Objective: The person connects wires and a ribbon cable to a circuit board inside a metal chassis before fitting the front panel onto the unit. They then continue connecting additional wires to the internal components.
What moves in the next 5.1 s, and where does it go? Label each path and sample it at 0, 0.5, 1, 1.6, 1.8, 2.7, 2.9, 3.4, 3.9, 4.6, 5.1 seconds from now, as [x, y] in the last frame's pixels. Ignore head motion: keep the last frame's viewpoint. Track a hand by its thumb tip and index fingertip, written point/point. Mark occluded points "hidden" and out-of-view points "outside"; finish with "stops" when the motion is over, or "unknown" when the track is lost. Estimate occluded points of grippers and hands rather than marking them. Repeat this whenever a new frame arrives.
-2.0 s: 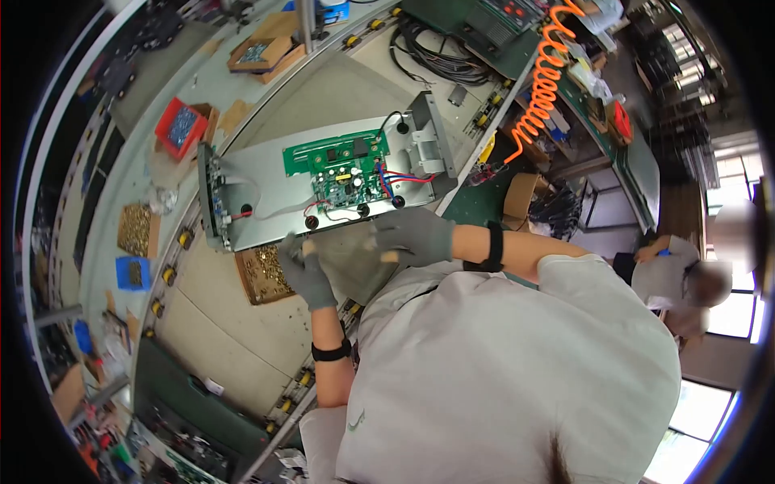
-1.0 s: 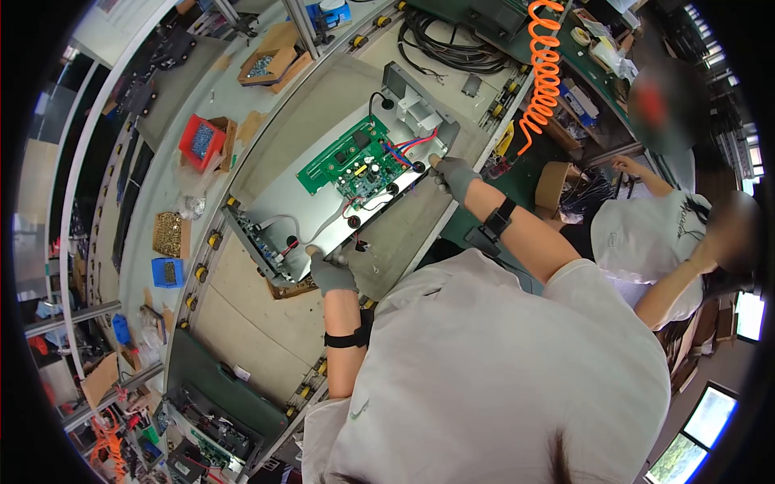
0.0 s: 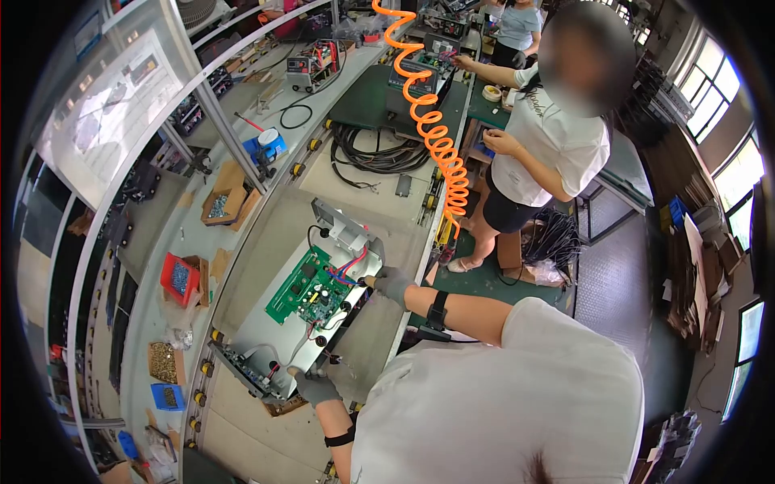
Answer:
left hand: [287, 368]/[300, 364] [287, 369]/[300, 365] [288, 369]/[300, 365] [288, 369]/[300, 365] [288, 368]/[299, 365] [288, 369]/[299, 364] [290, 368]/[300, 365] [334, 358]/[346, 363] [357, 294]/[351, 287] [249, 352]/[231, 344] [256, 352]/[230, 346]
right hand: [363, 279]/[373, 286] [364, 281]/[372, 285] [365, 281]/[373, 284] [363, 279]/[372, 284] [364, 280]/[373, 281] [364, 281]/[373, 283] [365, 279]/[374, 282] [381, 291]/[383, 283] [395, 309]/[398, 312] [362, 282]/[360, 283] [300, 260]/[293, 253]

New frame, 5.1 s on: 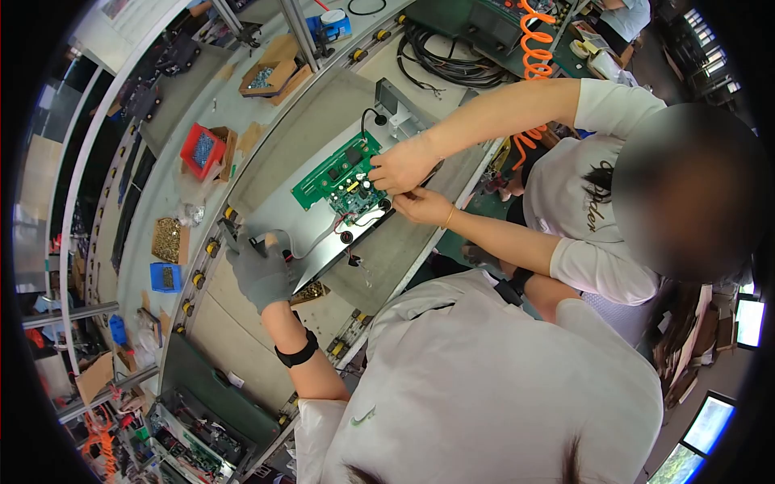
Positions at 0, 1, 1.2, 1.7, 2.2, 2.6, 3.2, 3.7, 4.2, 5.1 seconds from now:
metal chassis with green circuit board: [333, 192] [321, 201] [321, 202] [311, 214] [306, 216] [306, 214] [310, 210] stops
right hand: [343, 145]/[338, 136] [448, 278]/[450, 271] [436, 299]/[433, 287] [404, 229]/[410, 214] [414, 252]/[398, 218] [409, 255]/[413, 229] [415, 268]/[431, 263] [415, 271]/[430, 265] [413, 273]/[429, 267] [426, 267]/[441, 262]

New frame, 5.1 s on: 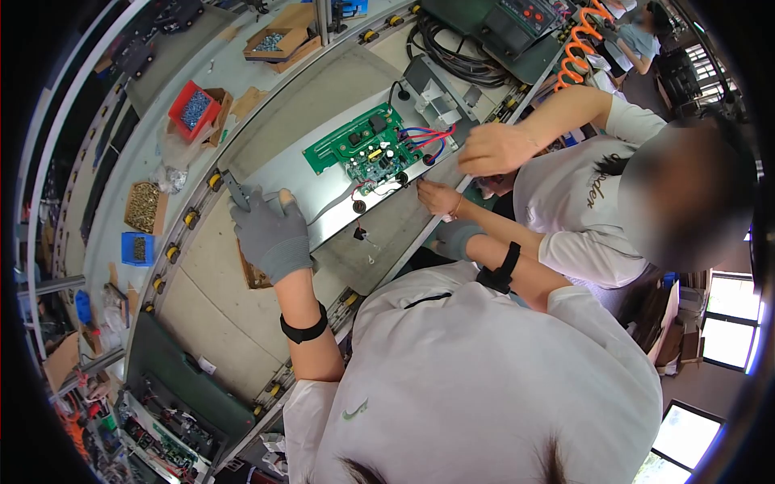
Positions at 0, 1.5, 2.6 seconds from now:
metal chassis with green circuit board: [343, 162] [351, 103] [367, 63]
left hand: [284, 194]/[255, 192] [265, 234]/[256, 224] [399, 146]/[394, 114]
right hand: [433, 246]/[446, 244] [426, 86]/[432, 84] [488, 181]/[488, 179]

